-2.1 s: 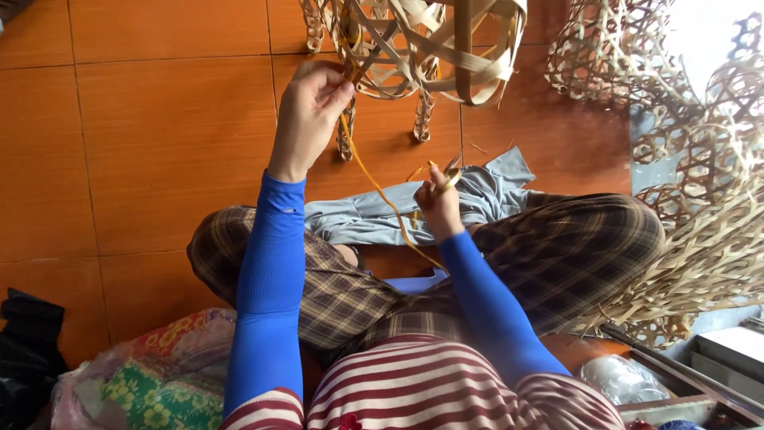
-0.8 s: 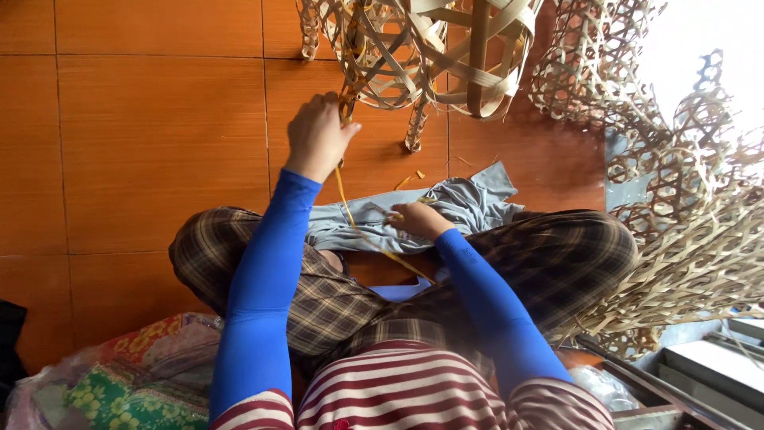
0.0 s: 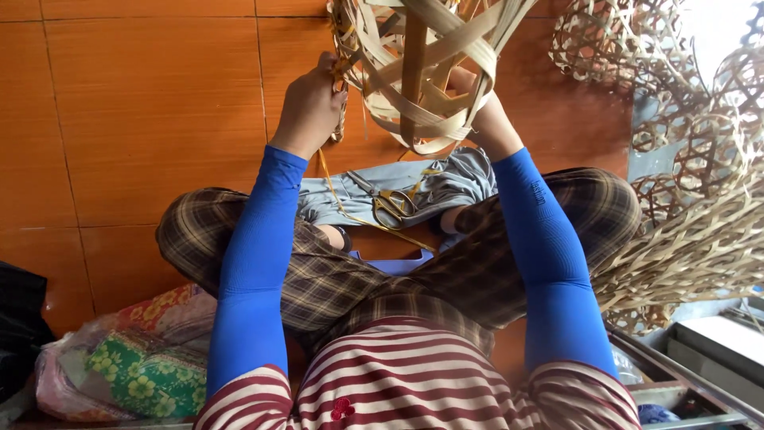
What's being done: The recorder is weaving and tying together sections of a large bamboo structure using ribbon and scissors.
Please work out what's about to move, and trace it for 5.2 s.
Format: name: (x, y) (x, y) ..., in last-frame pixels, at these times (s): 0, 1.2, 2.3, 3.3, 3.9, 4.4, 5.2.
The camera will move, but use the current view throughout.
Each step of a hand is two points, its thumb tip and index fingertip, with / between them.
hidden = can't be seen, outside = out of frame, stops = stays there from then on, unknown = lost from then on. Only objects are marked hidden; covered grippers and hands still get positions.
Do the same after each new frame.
woven bamboo animal frame with yellow ties: (412, 60) (429, 79) (436, 30) (408, 47) (405, 4) (391, 16) (401, 28)
left hand: (345, 89)/(337, 66) (368, 110)/(365, 69) (383, 71)/(337, 2) (345, 94)/(340, 69) (356, 109)/(316, 29) (373, 107)/(323, 26) (369, 103)/(332, 27)
right hand: (427, 103)/(425, 84) (445, 19)/outside (435, 71)/(431, 7) (403, 122)/(401, 97) (465, 84)/(476, 21) outside (390, 150)/(439, 88)

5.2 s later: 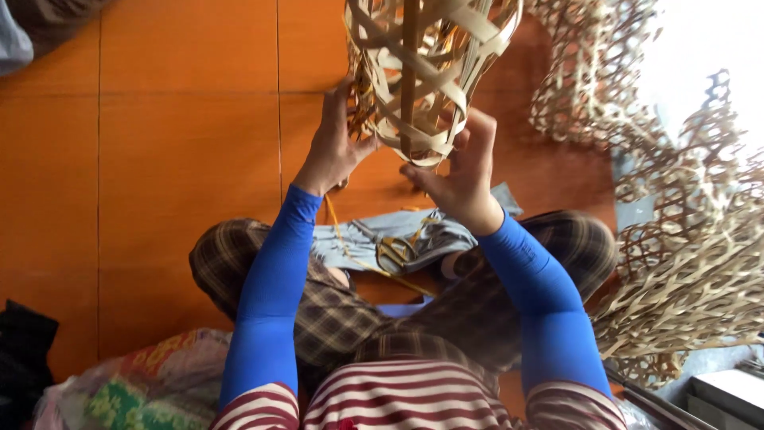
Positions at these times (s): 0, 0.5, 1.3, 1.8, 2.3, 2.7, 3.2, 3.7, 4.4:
woven bamboo animal frame with yellow ties: (412, 72) (403, 126) (415, 119) (437, 123) (443, 117) (430, 115) (412, 111) (335, 76) (339, 74)
left hand: (382, 138)/(352, 75) (369, 132)/(348, 86) (359, 130)/(350, 100) (360, 122)/(360, 91) (363, 120)/(360, 94) (362, 118)/(355, 84) (395, 180)/(387, 155) (337, 123)/(358, 113) (334, 122)/(356, 113)
right hand: (404, 166)/(446, 113) (404, 151)/(431, 130) (433, 131)/(435, 110) (430, 137)/(429, 118) (427, 133)/(429, 110) (432, 144)/(431, 122) (432, 160)/(431, 145) (392, 213)/(386, 167) (389, 227)/(385, 204)

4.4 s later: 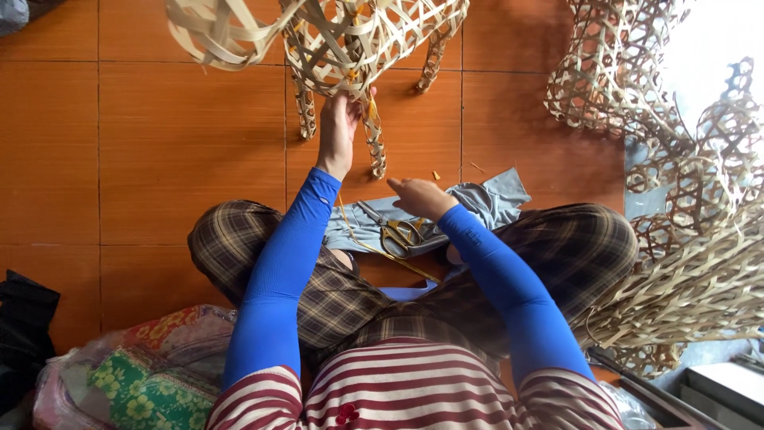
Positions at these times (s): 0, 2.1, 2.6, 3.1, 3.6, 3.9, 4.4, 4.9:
woven bamboo animal frame with yellow ties: (346, 38) (58, 267) hidden hidden hidden hidden (89, 264) (89, 264)
woven bamboo animal frame: (716, 149) (716, 149) (716, 149) (716, 149) (712, 191) (712, 174) (760, 88) (533, 57)
left hand: (339, 90)/(362, 82) outside (111, 128)/(131, 121) (314, 142)/(310, 119) (298, 144)/(292, 116) (310, 105)/(295, 40) (344, 94)/(329, 25) (369, 146)/(381, 90)
right hand: (393, 204)/(389, 180) (461, 198)/(451, 152) (519, 192)/(530, 152) unknown

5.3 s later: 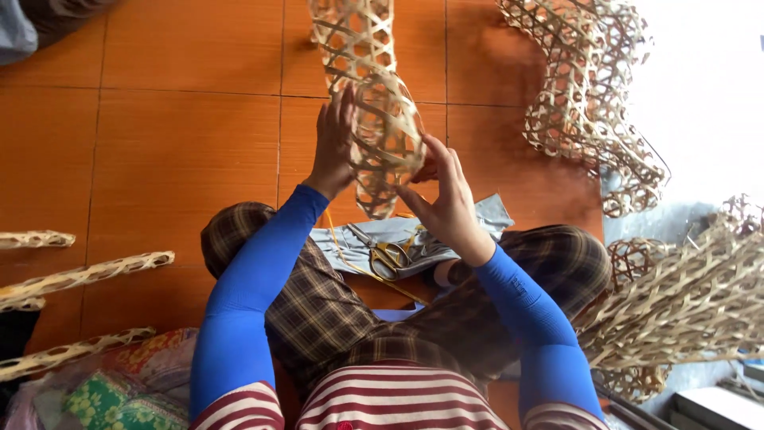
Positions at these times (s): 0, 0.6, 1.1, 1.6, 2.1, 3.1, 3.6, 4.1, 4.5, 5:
woven bamboo animal frame: (374, 102) (353, 94) (384, 79) (389, 88) (387, 111) (328, 94) (376, 113) (354, 98) (330, 67) (408, 70)
left hand: (373, 138)/(351, 89) (331, 73)/(325, 58) (361, 124)/(333, 64) (354, 104)/(338, 72) (354, 120)/(346, 75) (372, 127)/(350, 111) (384, 139)/(370, 111) (383, 134)/(380, 114) (370, 113)/(310, 76) (313, 124)/(268, 48)
right hand: (401, 190)/(431, 137) (384, 188)/(364, 142) (432, 120)/(410, 91) (424, 133)/(404, 117) (428, 106)/(394, 58) unknown

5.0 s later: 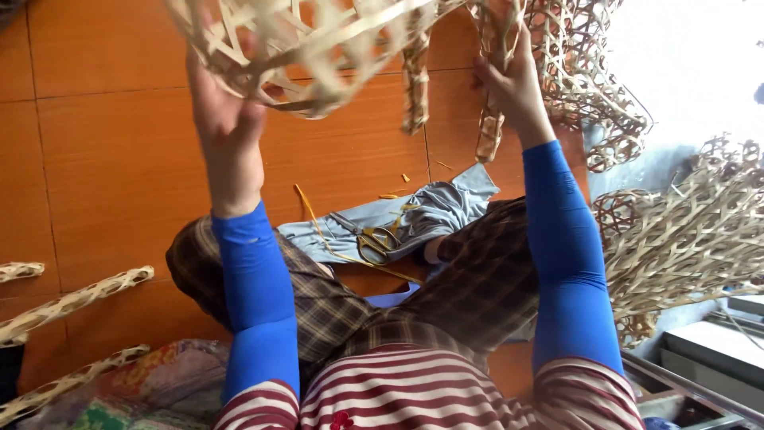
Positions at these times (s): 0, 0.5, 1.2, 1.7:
woven bamboo animal frame: (346, 36) (418, 25) (421, 50) (308, 118)
left hand: (256, 108)/(198, 31) (384, 131)/(372, 101) (240, 124)/(219, 58) (305, 177)/(261, 138)
right hand: (472, 66)/(506, 18) (483, 47)/(475, 23) (449, 76)/(474, 33) (411, 114)/(428, 84)

